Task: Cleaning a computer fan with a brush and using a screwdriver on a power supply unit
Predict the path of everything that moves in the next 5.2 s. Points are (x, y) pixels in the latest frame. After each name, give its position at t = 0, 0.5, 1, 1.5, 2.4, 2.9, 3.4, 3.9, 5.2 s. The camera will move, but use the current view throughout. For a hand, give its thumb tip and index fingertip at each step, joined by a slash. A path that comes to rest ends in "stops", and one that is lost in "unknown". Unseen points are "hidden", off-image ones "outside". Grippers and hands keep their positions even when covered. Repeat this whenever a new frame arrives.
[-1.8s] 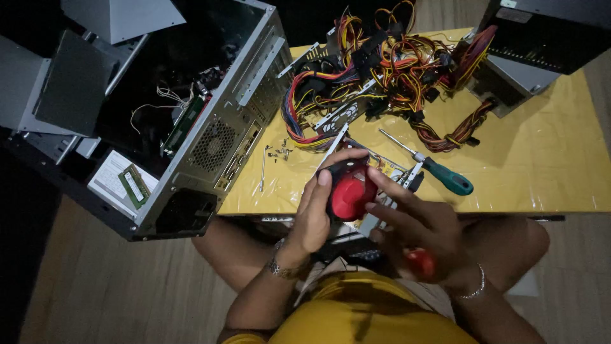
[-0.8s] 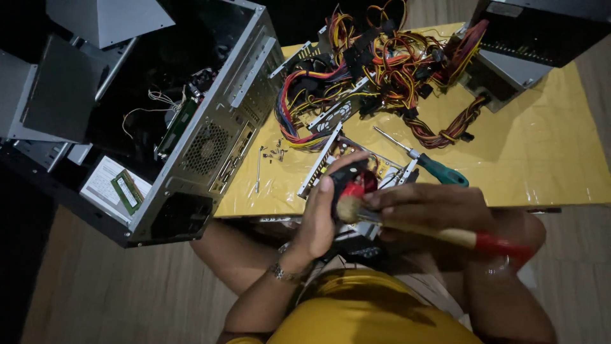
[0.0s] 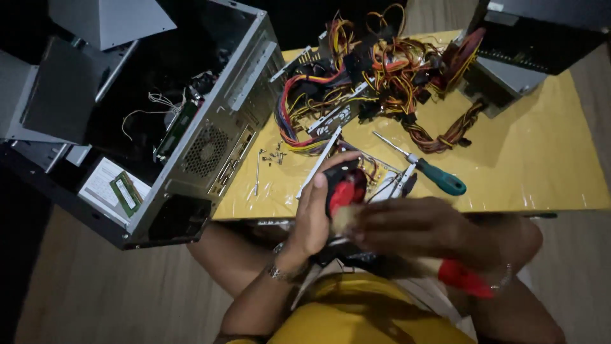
black computer fan with red blades: (346, 189) (348, 195) (353, 179) (371, 184) (344, 172) (338, 172) (340, 178) (327, 174) (340, 184)
wooden paintbrush with red handle tip: (415, 257) (432, 224) (420, 249) (460, 185) (418, 210) (421, 198) (425, 192) (408, 210) (431, 201)
left hand: (318, 176)/(358, 156) (324, 180)/(366, 160) (342, 175)/(346, 141) (334, 184)/(360, 153) (310, 158)/(347, 137) (300, 166)/(333, 146) (298, 172)/(334, 148) (279, 175)/(324, 142) (300, 198)/(339, 150)
right hand: (438, 281)/(360, 243) (413, 215)/(387, 194) (369, 240)/(376, 200) (398, 174)/(395, 168) (379, 205)/(374, 180) (381, 193)/(380, 168) (386, 183)/(378, 165) (381, 215)/(381, 196) (379, 186)/(381, 174)

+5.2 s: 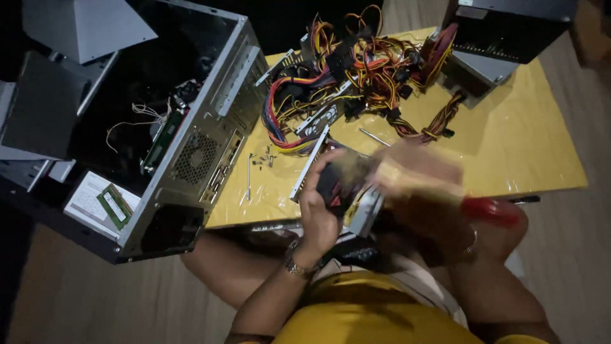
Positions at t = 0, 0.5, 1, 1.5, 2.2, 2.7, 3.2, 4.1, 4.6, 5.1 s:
black computer fan with red blades: (339, 183) (345, 184) (346, 183) (356, 179) (347, 179) (347, 191) (336, 194) (349, 193) (340, 194) (347, 191)
wooden paintbrush with red handle tip: (428, 192) (432, 199) (427, 174) (439, 166) (479, 183) (422, 223) (466, 155) (459, 218) (452, 222) (461, 184)
left hand: (302, 199)/(336, 152) (379, 227)/(335, 140) (376, 228)/(338, 143) (387, 213)/(356, 139) (359, 202)/(350, 141) (360, 191)/(360, 161) (352, 190)/(353, 158) (364, 217)/(357, 151) (352, 223)/(354, 164) (361, 204)/(343, 153)
right hand: (377, 182)/(378, 170) (388, 210)/(371, 197) (384, 199)/(381, 175) (395, 187)/(381, 170) (406, 198)/(400, 176) (375, 209)/(368, 185) (404, 158)/(401, 145) (422, 232)/(409, 203) (412, 216)/(389, 202) (392, 187)/(396, 170)

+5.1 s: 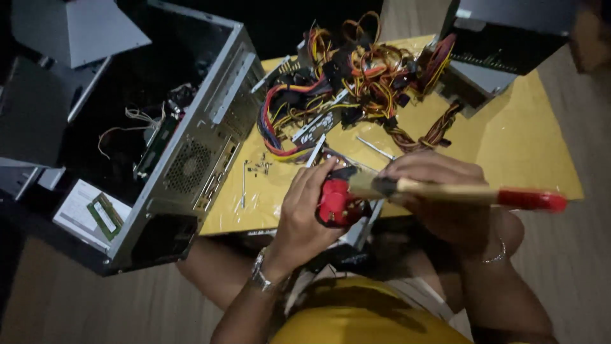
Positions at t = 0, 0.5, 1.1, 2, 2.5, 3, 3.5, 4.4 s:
black computer fan with red blades: (340, 200) (345, 202) (341, 203) (337, 196) (336, 198) (330, 207) (325, 208) (331, 186)
wooden paintbrush with red handle tip: (453, 194) (452, 196) (413, 181) (404, 264) (407, 237) (418, 190) (420, 184) (399, 235)
left hand: (354, 213)/(335, 162) (350, 214)/(333, 165) (365, 223)/(322, 158) (354, 201)/(343, 157) (355, 210)/(350, 161) (352, 213)/(352, 168) (347, 218)/(350, 172) (312, 179)/(333, 152)
right hand: (384, 196)/(389, 179) (387, 200)/(384, 185) (374, 200)/(369, 183) (362, 256)/(357, 237) (359, 227)/(349, 210) (375, 218)/(358, 206) (368, 203)/(369, 192) (349, 221)/(343, 206)

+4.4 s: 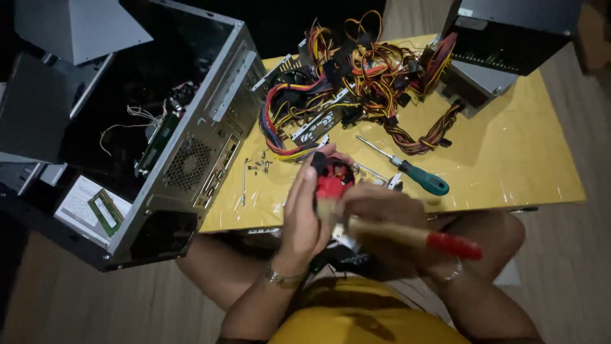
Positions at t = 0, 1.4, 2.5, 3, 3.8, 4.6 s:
black computer fan with red blades: (332, 182) (327, 188) (328, 190) (325, 179) (315, 178) (324, 174)
wooden paintbrush with red handle tip: (399, 232) (394, 198) (398, 219) (416, 228) (391, 239) (402, 239)
left hand: (313, 174)/(335, 148) (311, 173)/(331, 150) (308, 173)/(327, 149) (313, 179)/(313, 148) (298, 172)/(302, 148) (318, 175)/(313, 142)
right hand: (349, 217)/(344, 202) (353, 220)/(336, 205) (364, 221)/(352, 200) (359, 228)/(364, 206) (341, 226)/(343, 208) (364, 240)/(353, 211)

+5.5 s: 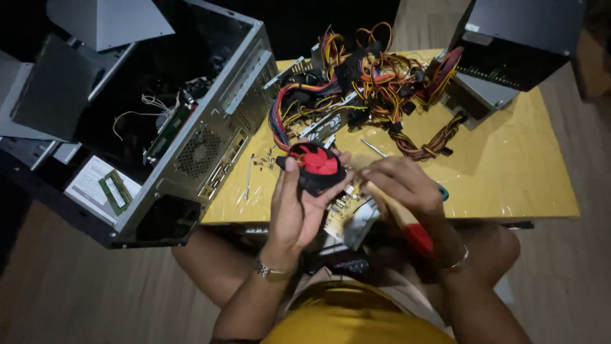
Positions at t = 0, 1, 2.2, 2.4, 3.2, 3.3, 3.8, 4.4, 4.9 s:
black computer fan with red blades: (314, 166) (355, 189) (351, 193) (349, 191) (348, 198) (345, 198) (333, 198) (334, 202) (336, 192)
wooden paintbrush with red handle tip: (391, 207) (437, 229) (430, 230) (424, 226) (421, 172) (431, 180) (440, 192) (441, 207) (452, 206)
left hand: (292, 162)/(309, 142) (375, 218)/(360, 161) (352, 217)/(344, 163) (350, 219)/(340, 164) (345, 216)/(346, 177) (337, 206)/(345, 181) (304, 178)/(334, 160) (311, 173)/(331, 177) (312, 167)/(334, 164)
right hand: (368, 206)/(362, 186) (381, 223)/(380, 208) (379, 216)/(372, 202) (387, 215)/(366, 204) (377, 180)/(374, 170) (374, 183)/(374, 169) (389, 184)/(392, 165) (388, 198)/(388, 186) (392, 196)/(396, 185)

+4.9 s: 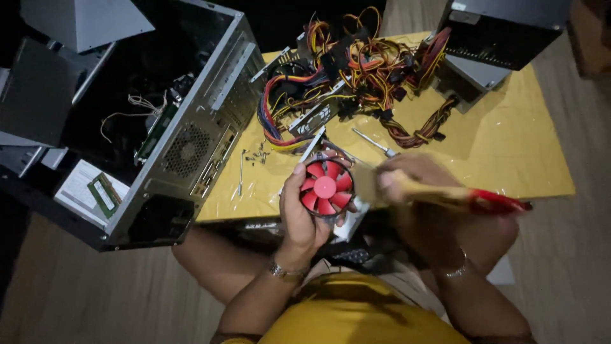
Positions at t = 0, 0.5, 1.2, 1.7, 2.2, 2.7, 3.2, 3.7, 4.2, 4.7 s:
black computer fan with red blades: (326, 187) (322, 184) (319, 179) (333, 188) (333, 191) (324, 183) (329, 184) (327, 185) (325, 186) (319, 177)
wooden paintbrush with red handle tip: (439, 196) (432, 213) (406, 237) (419, 237) (404, 247) (402, 249) (371, 235) (365, 234) (386, 249) (415, 245)
left hand: (299, 163)/(322, 159) (294, 160)/(309, 151) (296, 159)/(308, 148) (306, 170)/(329, 154) (296, 173)/(335, 159) (287, 162)/(324, 151) (290, 160)/(331, 151) (292, 164)/(330, 152) (289, 166)/(329, 154) (279, 159)/(317, 139)
right hand: (380, 189)/(383, 177) (369, 204)/(370, 198) (377, 226)/(350, 216) (369, 236)/(363, 219) (357, 250)/(353, 235) (378, 230)/(366, 224) (364, 237)/(343, 207) (365, 238)/(344, 212) (362, 229)/(364, 223) (379, 227)/(378, 224)

